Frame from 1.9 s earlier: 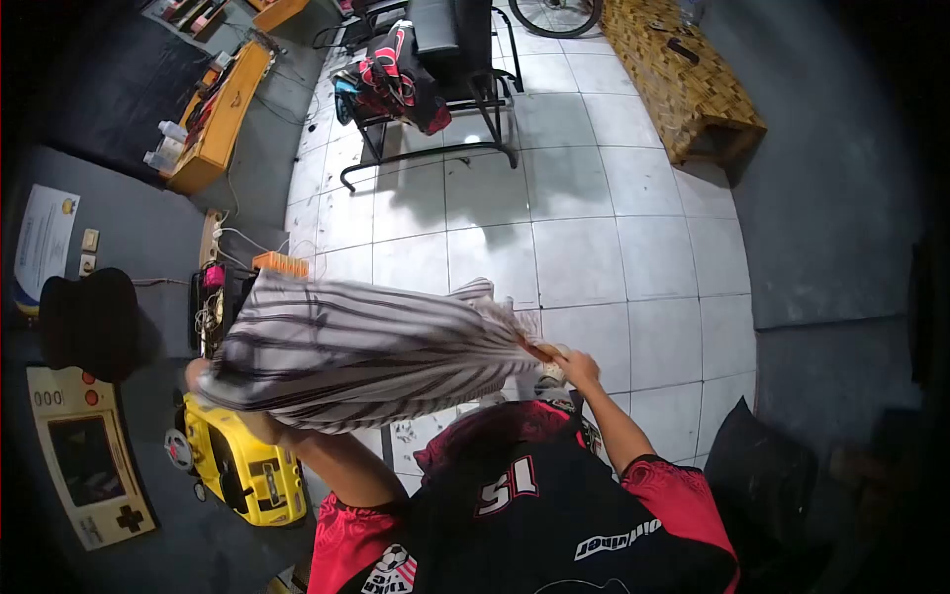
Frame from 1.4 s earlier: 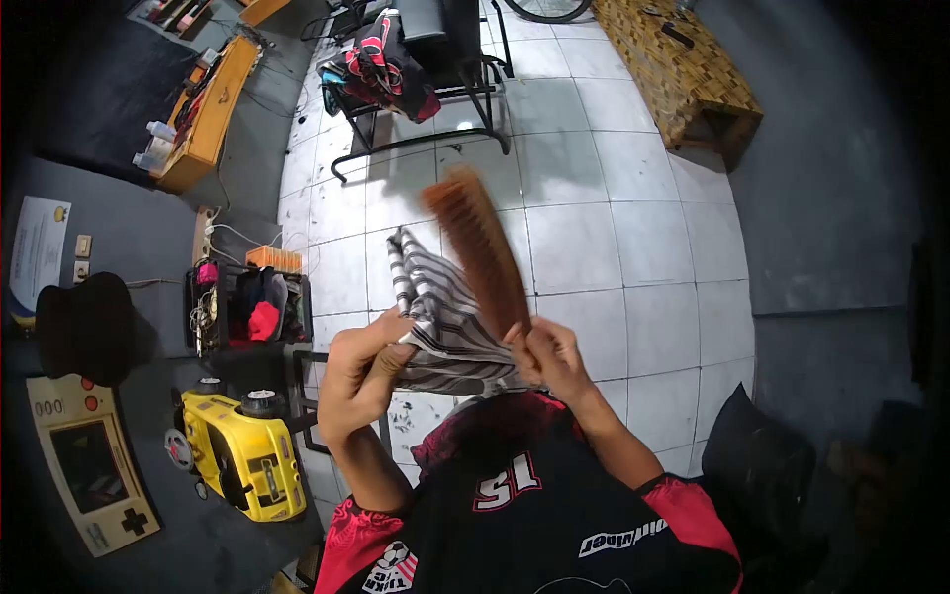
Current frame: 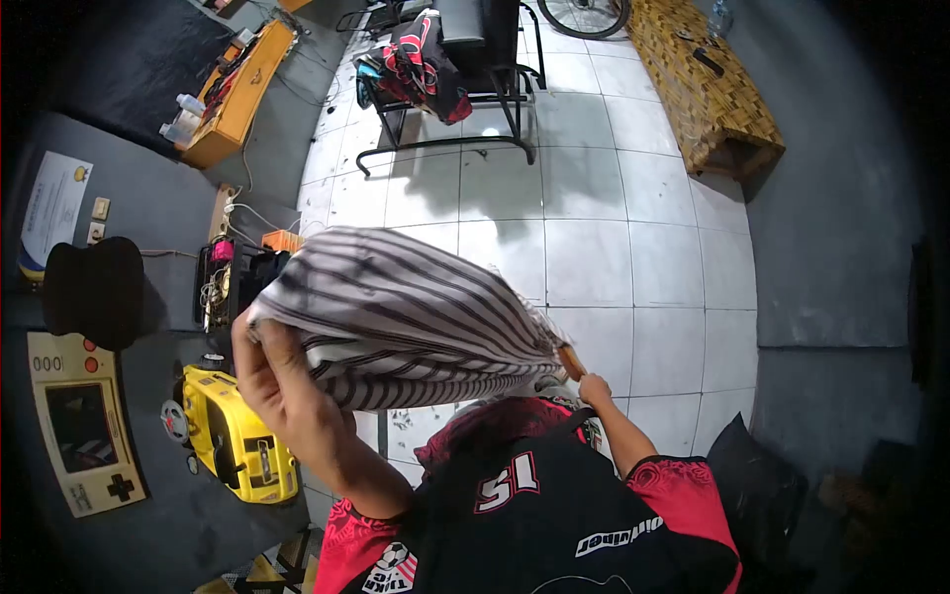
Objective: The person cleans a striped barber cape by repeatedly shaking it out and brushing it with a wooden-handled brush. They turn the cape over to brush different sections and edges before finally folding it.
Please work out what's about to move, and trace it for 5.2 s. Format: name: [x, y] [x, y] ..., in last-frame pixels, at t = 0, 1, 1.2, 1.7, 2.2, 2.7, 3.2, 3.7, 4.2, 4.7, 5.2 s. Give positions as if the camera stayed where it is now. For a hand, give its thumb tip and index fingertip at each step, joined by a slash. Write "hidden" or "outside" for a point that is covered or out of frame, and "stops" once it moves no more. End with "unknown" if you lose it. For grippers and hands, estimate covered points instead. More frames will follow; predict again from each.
striped barber cape: [404, 324] [376, 332] [425, 317] [345, 324] [410, 312] [374, 354] [392, 309] [393, 346] [395, 347] [419, 333] [358, 340]
wooden-handled brush: [570, 361] [575, 351] [539, 252] [528, 330] [473, 242] [579, 336] [457, 297] [581, 307] [463, 304] [527, 281] [514, 343]
left hand: [260, 320]/[280, 299] [275, 302]/[302, 305] [361, 271]/[383, 293] [231, 311]/[249, 288] [354, 280]/[376, 271] [249, 340]/[257, 318] [326, 288]/[333, 280] [275, 316]/[283, 292] [310, 328]/[334, 331] [392, 336]/[354, 350] [270, 362]/[256, 405]
right hand: [579, 377]/[583, 379] [579, 367]/[582, 370] [554, 312]/[548, 325] [555, 355]/[559, 354] [499, 337]/[491, 330] [584, 357]/[589, 362] [491, 355]/[494, 346] [586, 337]/[583, 346] [513, 345]/[517, 340] [556, 328]/[553, 343] [548, 362]/[553, 364]

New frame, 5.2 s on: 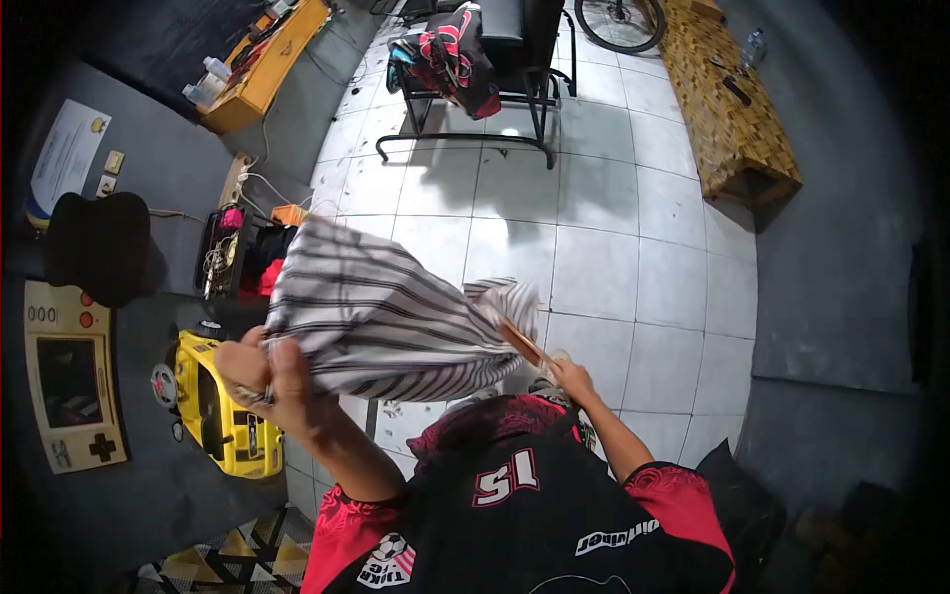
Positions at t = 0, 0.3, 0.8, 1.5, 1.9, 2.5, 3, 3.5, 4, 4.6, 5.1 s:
striped barber cape: [389, 319] [451, 336] [485, 352] [524, 331] [521, 328] [436, 261] [407, 269] [398, 278] [435, 309] [423, 330] [445, 334]
wooden-handled brush: [520, 343] [574, 344] [537, 222] [404, 379] [488, 301] [467, 305] [519, 269] [514, 349] [569, 233] [556, 352] [467, 299]
left hand: [293, 333]/[270, 377] [425, 415]/[371, 378] [452, 363]/[446, 321] [477, 342]/[483, 340] [459, 330]/[474, 319] [374, 217]/[390, 216] [313, 227]/[334, 216] [271, 223]/[297, 216] [347, 249]/[373, 225] [323, 278]/[302, 247] [389, 261]/[391, 230]
right hand: [551, 366]/[555, 368] [579, 364]/[586, 377] [507, 333]/[519, 321] [496, 378]/[491, 370] [512, 369]/[522, 362] [499, 346]/[502, 347] [546, 331]/[537, 341] [537, 370]/[541, 368] [566, 316]/[551, 339] [567, 364]/[573, 371] [497, 357]/[496, 342]

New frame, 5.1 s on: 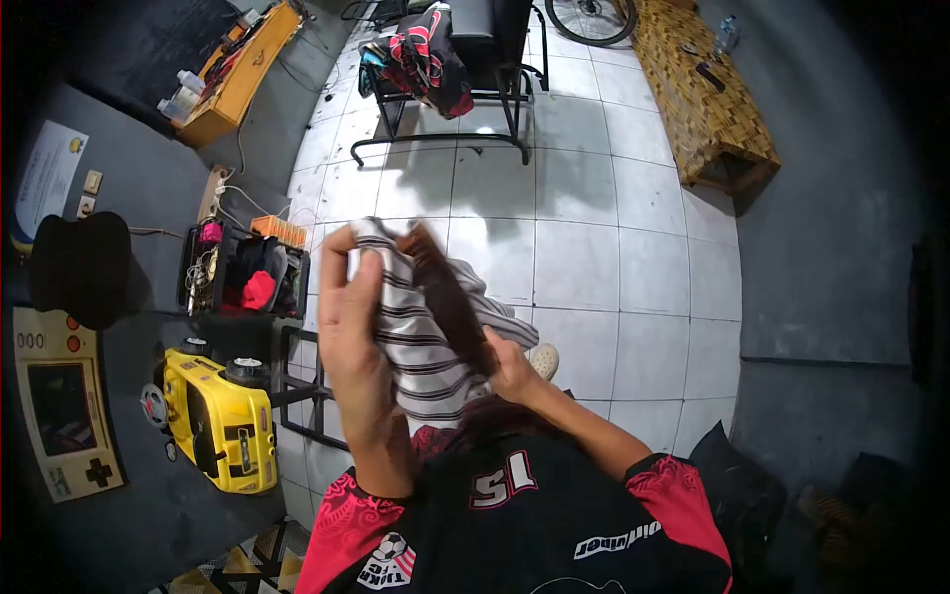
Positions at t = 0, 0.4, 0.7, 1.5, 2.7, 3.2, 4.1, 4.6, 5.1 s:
striped barber cape: [423, 330] [380, 354] [450, 334] [417, 314] [379, 267] [380, 332] [445, 338] [593, 311] [520, 322]
wooden-handled brush: [447, 297] [552, 362] [527, 243] [549, 275] [486, 276] [562, 359] [568, 371] [500, 280] [563, 359]
left hand: [361, 259]/[363, 229] [242, 313]/[240, 267] [385, 261]/[392, 252] [294, 243]/[312, 231] [306, 270]/[322, 251] [249, 275]/[270, 268] [309, 276]/[303, 222] [524, 333]/[526, 260] [431, 373]/[428, 312]
right hand: [481, 353]/[479, 338] [559, 373]/[566, 379] [531, 327]/[519, 341] [558, 324]/[549, 333] [492, 366]/[484, 354] [571, 370]/[576, 375] [574, 380]/[577, 386] [542, 344]/[530, 347] [572, 372]/[577, 384]

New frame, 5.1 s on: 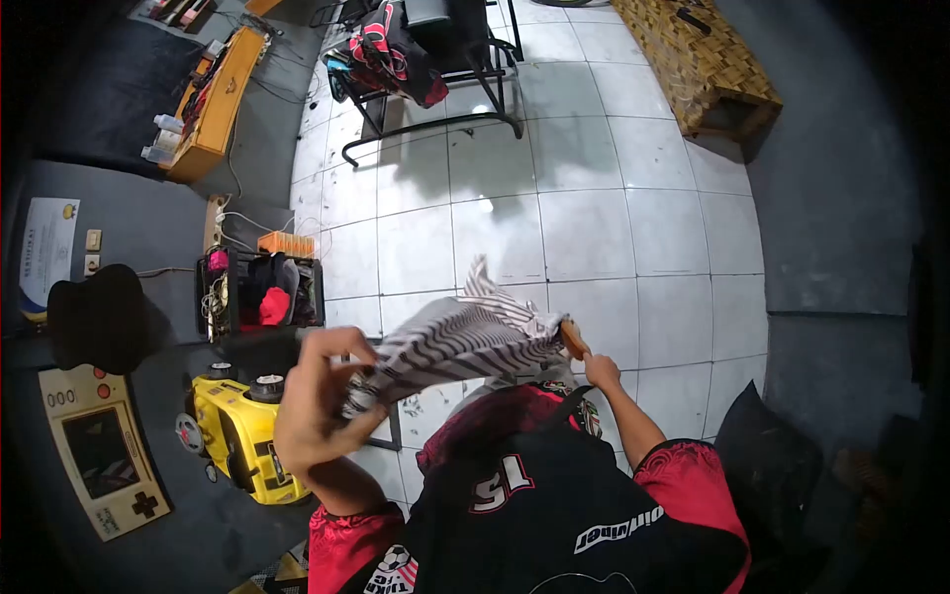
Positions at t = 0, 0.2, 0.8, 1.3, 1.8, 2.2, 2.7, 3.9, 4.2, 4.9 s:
striped barber cape: [463, 339] [482, 345] [449, 376] [427, 365] [391, 369] [394, 379] [400, 369] [480, 317] [390, 341] [396, 378]
wooden-handled brush: [573, 339] [558, 273] [444, 296] [477, 293] [437, 306] [427, 302] [466, 284] [576, 162] [480, 296] [402, 326]
left hand: [380, 399]/[357, 347] [412, 428]/[421, 378] [368, 449]/[382, 418] [333, 422]/[339, 396] [333, 438]/[335, 417] [316, 418]/[315, 394] [296, 397]/[302, 360] [457, 313]/[454, 323] [337, 313]/[323, 272] [353, 438]/[334, 402]
right hand: [583, 352]/[592, 363] [554, 322]/[562, 324] [509, 352]/[498, 331] [512, 396]/[522, 354] [474, 381]/[469, 352] [463, 391]/[468, 349] [511, 341]/[519, 332] [551, 268]/[554, 278] [522, 336]/[518, 331] [485, 349]/[472, 336]

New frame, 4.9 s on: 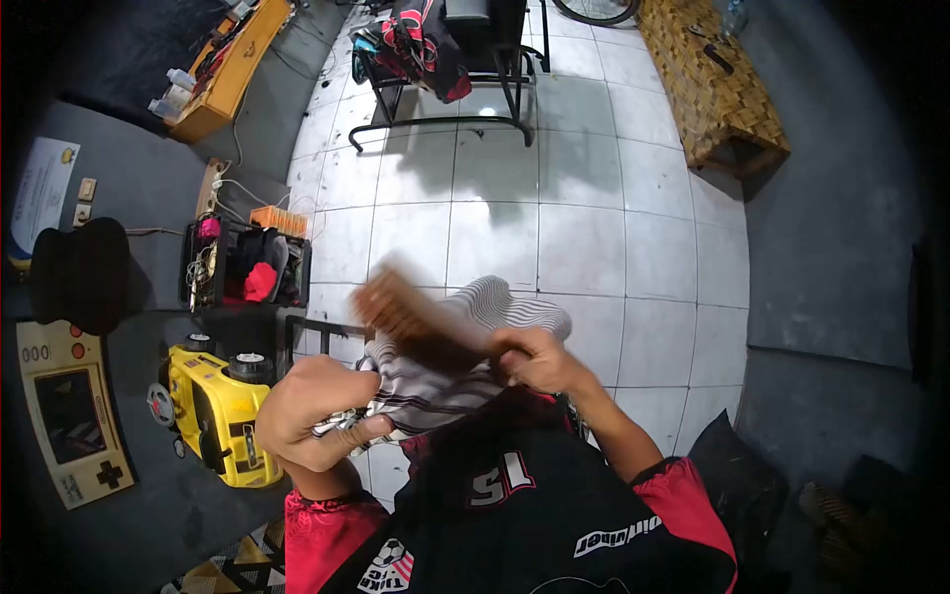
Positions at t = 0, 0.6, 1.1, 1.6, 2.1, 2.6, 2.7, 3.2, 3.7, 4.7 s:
striped barber cape: [442, 374] [336, 370] [316, 390] [376, 384] [270, 405] [348, 377] [348, 393] [325, 382] [359, 360] [322, 376]
wooden-handled brush: [419, 319] [539, 308] [464, 323] [509, 260] [522, 351] [455, 264] [392, 310] [566, 346] [409, 299] [410, 315]
left hand: [386, 435]/[373, 395] [208, 370]/[206, 345] [221, 368]/[210, 336] [283, 331]/[300, 309] [186, 370]/[170, 329] [274, 312]/[293, 293] [273, 307]/[292, 290] [216, 335]/[237, 314] [285, 294]/[293, 278] [250, 324]/[240, 294]
right hand: [503, 352]/[488, 337] [557, 331]/[558, 341] [501, 348]/[505, 343] [531, 322]/[524, 330] [544, 365]/[547, 359] [464, 348]/[456, 365] [426, 370]/[423, 361] [571, 356]/[576, 362] [441, 355]/[438, 338] [453, 357]/[450, 346]

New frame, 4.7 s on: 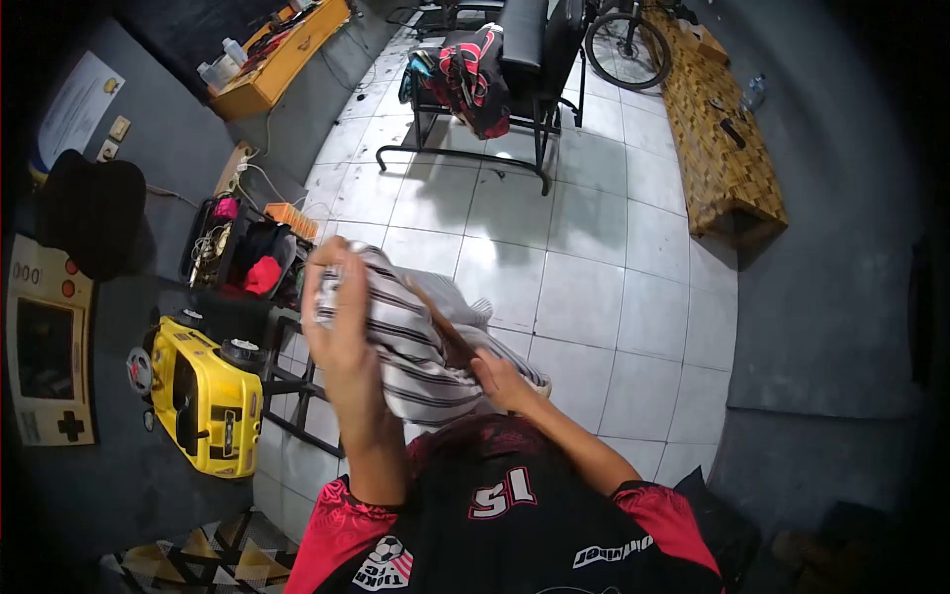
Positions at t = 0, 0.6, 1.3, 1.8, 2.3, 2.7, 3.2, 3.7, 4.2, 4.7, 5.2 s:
striped barber cape: [416, 339] [409, 358] [386, 361] [399, 313] [345, 343] [431, 333] [393, 324] [439, 314] [368, 317] [382, 313] [293, 345]
wooden-handled brush: [441, 324] [525, 306] [530, 393] [479, 298] [526, 406] [511, 281] [512, 380] [530, 275] [511, 395] [467, 280] [523, 391]
left hand: [356, 272]/[343, 243] [328, 320]/[288, 271] [250, 320]/[265, 268] [407, 280]/[401, 278] [232, 288]/[266, 250] [372, 291]/[375, 288] [283, 274]/[306, 239] [383, 270]/[378, 256] [224, 276]/[267, 237] [296, 286]/[308, 264] [177, 300]/[198, 265]
right hand: [477, 370]/[474, 360] [541, 348]/[534, 358] [543, 403]/[550, 408] [509, 364]/[488, 375] [538, 408]/[544, 408] [527, 346]/[510, 370] [527, 390]/[533, 396] [540, 342]/[520, 361] [528, 402]/[536, 405] [498, 360]/[479, 371] [533, 400]/[539, 400]

